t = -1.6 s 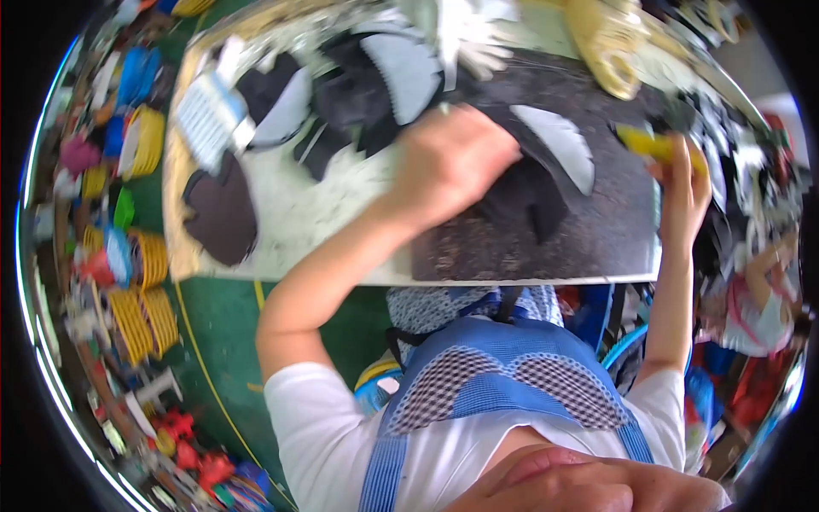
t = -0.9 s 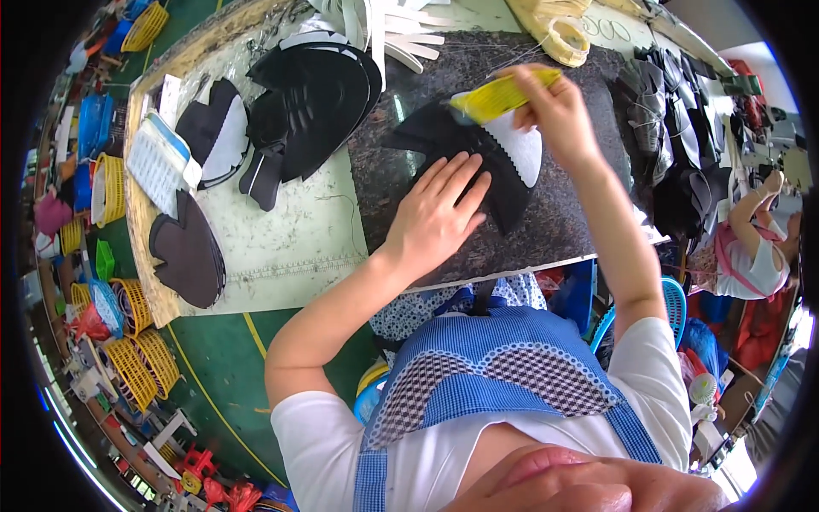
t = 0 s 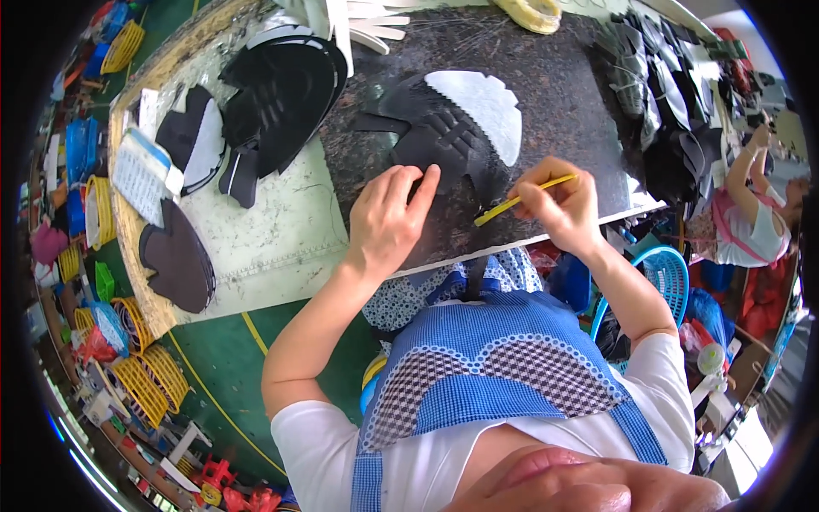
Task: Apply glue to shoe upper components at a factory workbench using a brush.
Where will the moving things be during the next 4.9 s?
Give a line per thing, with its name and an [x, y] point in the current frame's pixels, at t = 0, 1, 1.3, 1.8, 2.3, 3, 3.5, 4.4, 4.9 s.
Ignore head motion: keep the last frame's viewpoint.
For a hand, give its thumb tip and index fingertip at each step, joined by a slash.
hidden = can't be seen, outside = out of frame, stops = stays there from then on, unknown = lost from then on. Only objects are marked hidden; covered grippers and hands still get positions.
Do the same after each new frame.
yellow glue brush: [522, 198] outside [460, 79] [494, 71] [513, 182] [617, 85] [615, 98] [642, 118] [675, 122]
black shoe upper with white toe lining: hidden [445, 135] [445, 135] [445, 135] [445, 135] [401, 35] [293, 69] stops
stack of black and white shoe uppers: [191, 138] [191, 138] [191, 138] [191, 138] [191, 138] [191, 138] [209, 137] [124, 86] [436, 119]
left hand: [420, 192]/[435, 172] [231, 172]/[221, 135] [430, 207]/[445, 180] [424, 199]/[431, 186] [418, 199]/[411, 199] [330, 45]/[314, 48] [201, 150]/[193, 114] [112, 86]/[106, 68] [396, 108]/[383, 80]
right hand: [527, 173]/[526, 179] outside [485, 45]/[471, 55] [477, 76]/[496, 78] [512, 160]/[517, 167] [653, 89]/[637, 81] [651, 92]/[638, 91] [675, 119]/[656, 106] [704, 124]/[685, 108]

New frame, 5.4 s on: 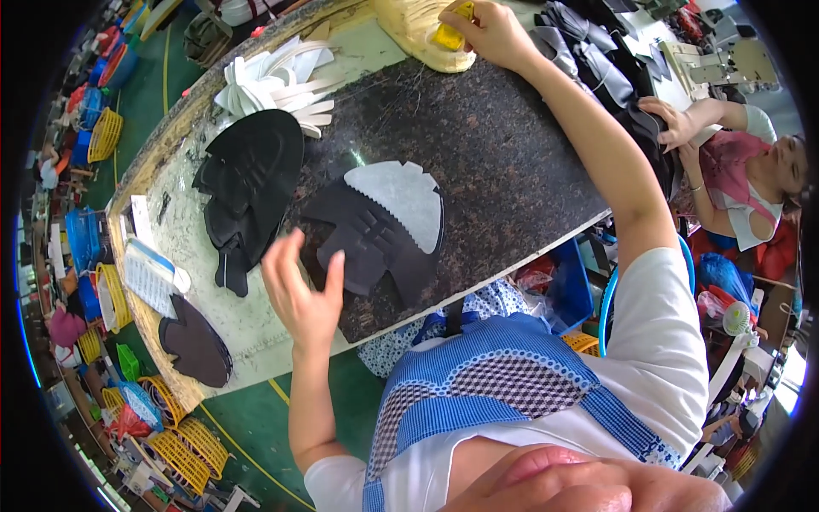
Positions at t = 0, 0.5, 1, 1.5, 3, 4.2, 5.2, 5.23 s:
yellow glue brush: [456, 26] [398, 143] [454, 185] [461, 275] [481, 47] [412, 217] [494, 17] [495, 24]
left hand: [346, 255]/[311, 235] [408, 244]/[408, 210] [396, 264]/[390, 248] [389, 268]/[391, 248] [392, 280]/[384, 241] [379, 275]/[374, 275] [318, 297]/[305, 274] [346, 295]/[335, 268]
right hand: [458, 12]/[460, 14] [405, 116]/[398, 121] [440, 161]/[451, 154] [468, 254]/[469, 249] [493, 25]/[483, 34] [429, 219]/[425, 213] [496, 4]/[491, 8] [500, 9]/[495, 16]

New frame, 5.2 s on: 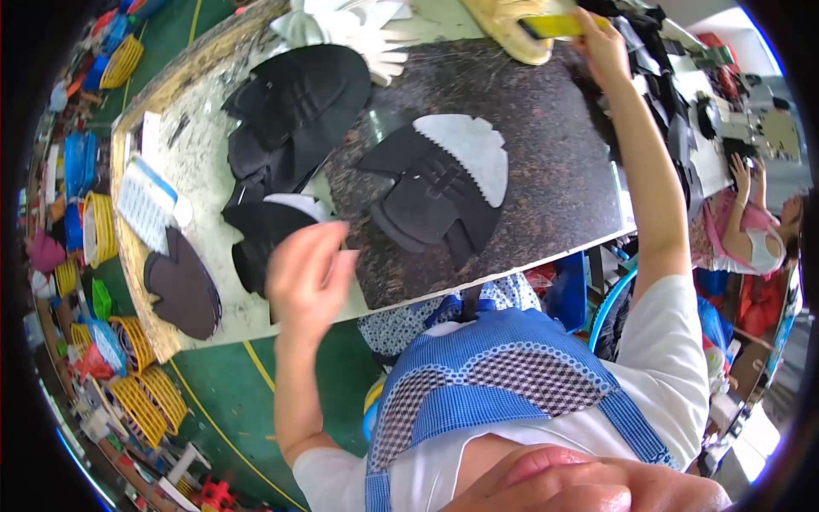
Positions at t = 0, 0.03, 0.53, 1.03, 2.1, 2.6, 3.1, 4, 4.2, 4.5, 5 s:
yellow glue brush: [558, 26] [556, 32] [393, 150] [509, 202] [545, 19] [436, 140] [476, 191] [514, 147] [576, 28] [542, 29] [551, 35]
black shoe upper with white toe lining: hidden hidden hidden hidden [426, 189] [426, 189] [426, 189] [426, 189] [426, 189] [411, 206] [439, 232]
bundle of dark gray shoe pieces: [593, 95] [593, 95] [593, 95] [593, 95] [593, 95] [593, 95] [593, 95] [593, 95] [593, 95] [605, 103] [623, 117]
left hand: [340, 259]/[332, 231] [371, 261]/[369, 229] [440, 230]/[444, 201] [408, 244]/[419, 219] [235, 289]/[227, 260] [411, 242]/[429, 216] [404, 248]/[411, 229] [384, 259]/[383, 252] [387, 261]/[398, 267] [366, 248]/[378, 245] [441, 197]/[434, 165]
right hand: [564, 14]/[557, 17] [566, 20]/[558, 25] [410, 129]/[415, 125] [522, 200]/[521, 201] [560, 12]/[548, 12] [473, 101]/[456, 107] [484, 174]/[492, 178] [551, 132]/[541, 127] [587, 10]/[574, 16] [563, 33]/[570, 32] [643, 113]/[605, 109]

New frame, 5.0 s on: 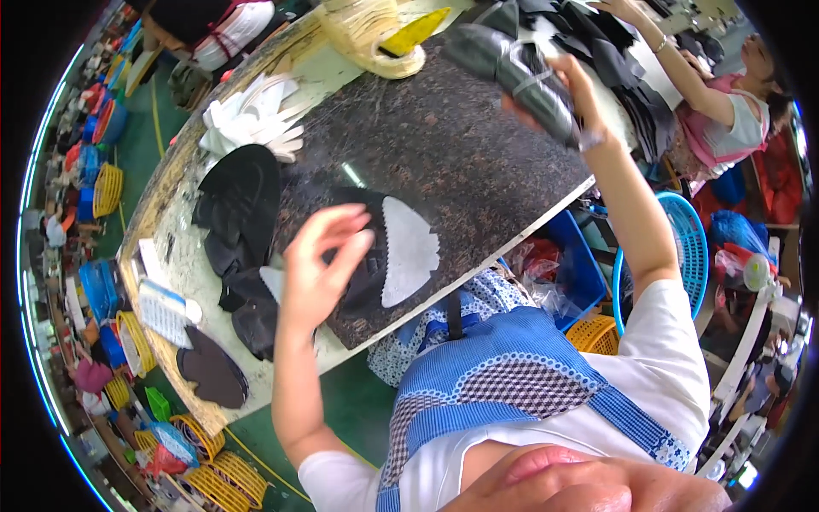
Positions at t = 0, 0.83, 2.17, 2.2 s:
bundle of dark gray shoe pieces: [514, 77] [408, 189] [372, 192] [375, 192]
left hand: [363, 234]/[353, 207] [358, 152]/[372, 151] [297, 195]/[317, 185] [300, 194]/[324, 174]
right hand: [545, 60]/[506, 77] [425, 175]/[419, 166] [503, 110]/[487, 84] [487, 126]/[468, 101]

